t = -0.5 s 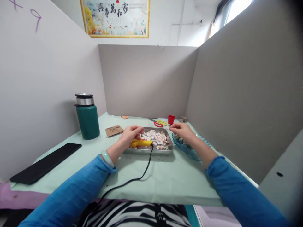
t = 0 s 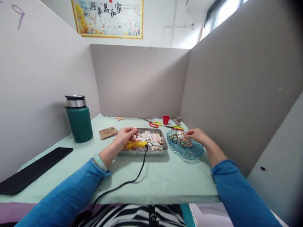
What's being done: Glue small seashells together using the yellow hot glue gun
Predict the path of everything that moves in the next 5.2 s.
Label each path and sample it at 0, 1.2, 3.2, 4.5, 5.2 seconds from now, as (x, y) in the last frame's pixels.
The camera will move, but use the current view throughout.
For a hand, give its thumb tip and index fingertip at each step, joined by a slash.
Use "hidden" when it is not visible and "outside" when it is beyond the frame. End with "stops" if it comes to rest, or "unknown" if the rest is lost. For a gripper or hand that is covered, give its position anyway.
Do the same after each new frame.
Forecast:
yellow hot glue gun: (134, 145) (134, 145) (158, 123) (152, 125) (153, 124)
left hand: (139, 130)/(138, 133) (139, 130)/(138, 132) (150, 142)/(149, 141) (143, 136)/(143, 136) (143, 134)/(142, 134)
right hand: (184, 137)/(184, 137) (184, 131)/(184, 133) (152, 126)/(154, 126) (145, 133)/(148, 129) (147, 131)/(149, 128)

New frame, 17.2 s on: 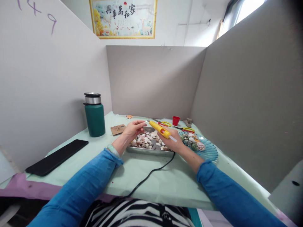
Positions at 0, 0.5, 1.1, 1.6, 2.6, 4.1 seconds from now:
yellow hot glue gun: (161, 130) (161, 131) (162, 130) (161, 130) (161, 130) (167, 123)
small white seashell: (146, 122) (146, 122) (146, 122) (146, 122) (146, 122) (156, 128)
left hand: (146, 124)/(145, 123) (146, 124)/(146, 123) (147, 124)/(146, 123) (147, 124)/(146, 123) (146, 123)/(146, 122) (155, 130)/(154, 128)
right hand: (159, 134)/(160, 134) (159, 134)/(160, 135) (159, 133)/(160, 133) (158, 134)/(160, 135) (159, 134)/(160, 135) (157, 128)/(158, 130)

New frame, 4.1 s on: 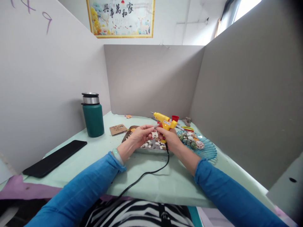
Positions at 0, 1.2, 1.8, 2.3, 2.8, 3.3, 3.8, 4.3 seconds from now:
small brownish seashell: hidden hidden (150, 126) (155, 128) stops
left hand: (154, 129)/(154, 127) (144, 141)/(144, 141) (150, 127)/(148, 124) (155, 129)/(153, 127) (154, 129)/(153, 127) (155, 129)/(153, 128) stops

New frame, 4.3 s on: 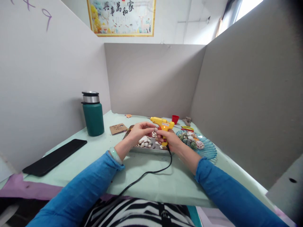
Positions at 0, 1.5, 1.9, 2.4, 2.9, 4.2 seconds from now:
yellow hot glue gun: (164, 125) (167, 124) (165, 124) (165, 124) (164, 124) (160, 130)
small white seashell: (157, 131) (156, 128) (156, 129) (154, 129) (154, 129) (147, 122)
small brownish seashell: (156, 129) (155, 127) (155, 128) (153, 129) (153, 129) (146, 121)
left hand: (156, 129)/(156, 127) (155, 127)/(156, 127) (156, 129)/(156, 129) (154, 130)/(155, 129) (154, 130)/(155, 130) (149, 123)/(148, 122)

